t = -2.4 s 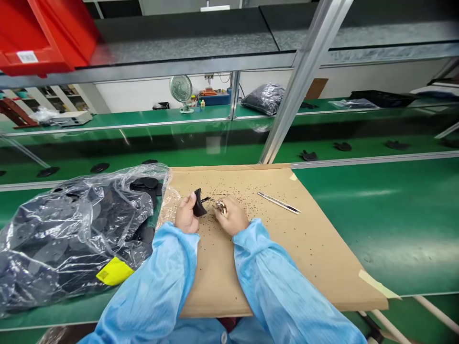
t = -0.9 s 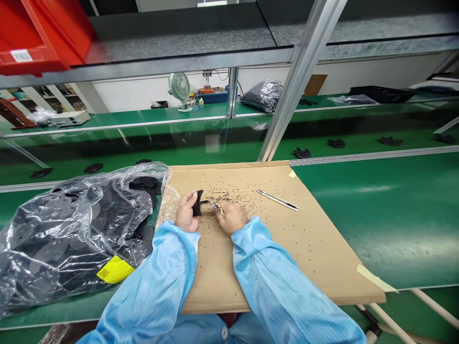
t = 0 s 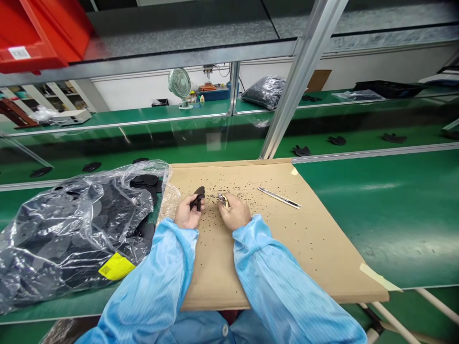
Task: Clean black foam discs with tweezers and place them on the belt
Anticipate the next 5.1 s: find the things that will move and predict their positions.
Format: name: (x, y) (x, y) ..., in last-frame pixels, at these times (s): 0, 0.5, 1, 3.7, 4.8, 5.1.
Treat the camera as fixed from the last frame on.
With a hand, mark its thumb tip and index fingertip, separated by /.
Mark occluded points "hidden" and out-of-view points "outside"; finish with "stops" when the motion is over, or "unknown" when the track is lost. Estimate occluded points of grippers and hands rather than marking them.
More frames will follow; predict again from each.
small metal nippers with cream handles: (223, 200) (215, 208) (213, 210) (196, 189) (226, 199) (225, 200)
black curved part: (198, 198) (202, 201) (201, 204) (199, 195) (207, 203) (207, 205)
black foam disc: hidden hidden hidden (182, 182) (207, 194) (207, 196)
left hand: (199, 193)/(197, 193) (201, 194)/(202, 195) (204, 195)/(207, 195) (196, 189)/(205, 188) (212, 197)/(209, 190) (213, 199)/(209, 192)
right hand: (222, 202)/(219, 203) (216, 209)/(214, 208) (215, 213)/(215, 213) (186, 189)/(183, 183) (217, 198)/(215, 194) (216, 199)/(215, 192)

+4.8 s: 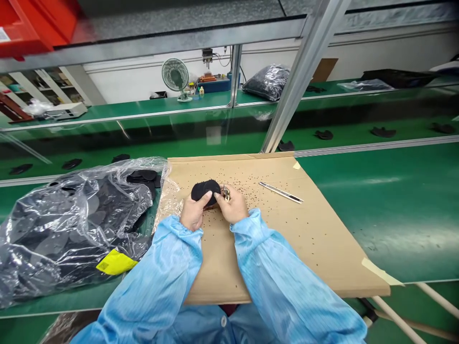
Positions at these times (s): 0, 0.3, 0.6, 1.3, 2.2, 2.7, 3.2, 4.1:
small metal nippers with cream handles: (226, 194) (225, 195) (230, 193) (226, 195) (223, 198) (235, 190) (230, 192) (222, 197)
black curved part: (207, 198) (207, 200) (207, 200) (204, 193) (207, 193) (188, 145) (171, 151) (171, 151)
black foam disc: (207, 189) (207, 191) (207, 192) (204, 190) (207, 190) (189, 144) hidden hidden
left hand: (211, 192)/(208, 185) (213, 194)/(208, 186) (214, 196)/(210, 187) (208, 190)/(207, 188) (207, 191)/(209, 192) (192, 151)/(188, 138) (216, 199)/(212, 192) (214, 202)/(215, 197)
right hand: (217, 193)/(215, 189) (215, 194)/(214, 187) (213, 193)/(216, 189) (213, 194)/(212, 186) (216, 196)/(213, 192) (226, 189)/(225, 187) (221, 192)/(220, 190) (213, 197)/(212, 195)

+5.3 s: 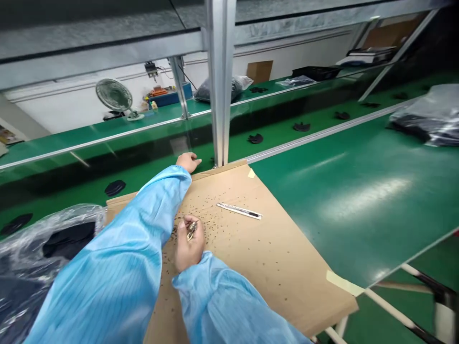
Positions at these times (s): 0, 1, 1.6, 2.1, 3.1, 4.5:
small metal nippers with cream handles: (191, 230) (181, 232) (157, 246) (157, 251) (161, 243) (154, 264)
black curved part: hidden (64, 311) (75, 295) (70, 301) (62, 294) (78, 316)
left hand: (201, 160)/(197, 158) (108, 229)/(111, 231) (127, 246)/(127, 235) (128, 248)/(127, 237) (123, 246)/(122, 238) (132, 245)/(137, 246)
right hand: (183, 223)/(183, 220) (162, 230)/(178, 214) (154, 250)/(148, 228) (153, 255)/(148, 237) (158, 249)/(153, 236) (160, 268)/(150, 261)

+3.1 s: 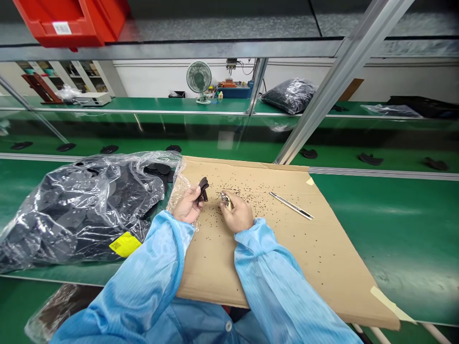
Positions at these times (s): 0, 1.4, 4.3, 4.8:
small metal nippers with cream handles: (226, 200) (214, 212) (208, 177) (230, 197)
black curved part: (202, 189) (203, 205) (203, 196) (210, 199)
black foam disc: hidden hidden (190, 176) (210, 193)
left hand: (202, 188)/(201, 184) (209, 191)/(209, 194) (206, 187)/(211, 186) (214, 194)/(212, 186)
right hand: (223, 203)/(220, 193) (219, 217)/(210, 210) (193, 174)/(199, 169) (220, 193)/(222, 191)

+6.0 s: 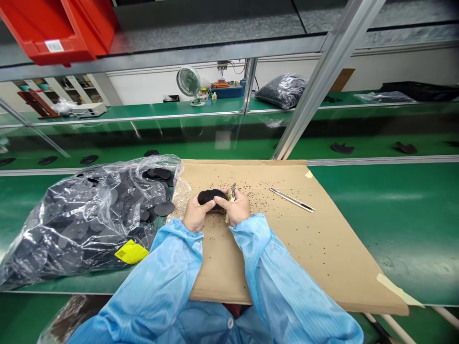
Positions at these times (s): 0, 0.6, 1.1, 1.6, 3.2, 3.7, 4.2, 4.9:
small metal nippers with cream handles: (232, 195) (223, 200) (225, 198) (215, 207) stops
black curved part: (213, 203) (207, 196) (206, 196) (200, 205) (198, 207) (200, 207) (200, 208) (199, 203)
black foam disc: (212, 197) (207, 194) (206, 194) (200, 204) (198, 206) (200, 206) (201, 207) (200, 202)
left hand: (217, 200)/(216, 193) (207, 192)/(207, 192) (207, 194)/(204, 186) (196, 185)/(203, 191) (190, 186)/(199, 192) unknown
right hand: (215, 197)/(222, 193) (212, 200)/(211, 193) (212, 199)/(212, 197) (201, 216)/(205, 209) (198, 218)/(202, 209) (200, 218)/(205, 212) (200, 219)/(206, 213) (202, 209)/(205, 207)

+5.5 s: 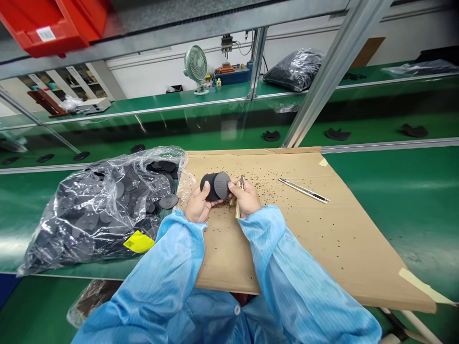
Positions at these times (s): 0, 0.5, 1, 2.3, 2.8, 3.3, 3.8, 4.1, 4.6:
small metal nippers with cream handles: (240, 187) (240, 186) (237, 193) (237, 194) (243, 189) (241, 188) (249, 188) (249, 189) (237, 183)
black curved part: (212, 187) (208, 190) (215, 194) (203, 191) (203, 195) (196, 146) (204, 140) stops
black curved part: (271, 136) (271, 136) (271, 136) (271, 136) (271, 136) (271, 136) (271, 136) (308, 117) (283, 127)
black foam disc: (222, 185) (217, 185) (218, 192) (204, 189) (204, 194) (196, 145) hidden hidden hidden
left hand: (211, 181)/(215, 180) (217, 191)/(212, 187) (220, 194)/(218, 191) (207, 195)/(206, 188) (203, 199)/(202, 192) (200, 145)/(195, 138) (252, 139)/(241, 134) (260, 139)/(252, 127) (221, 140)/(217, 137)
right hand: (227, 182)/(229, 184) (227, 183)/(226, 179) (231, 191)/(225, 184) (230, 186)/(222, 183) (233, 181)/(241, 174) (233, 180)/(237, 178) (241, 179)/(244, 179) (242, 181)/(242, 181) (221, 180)/(239, 174)

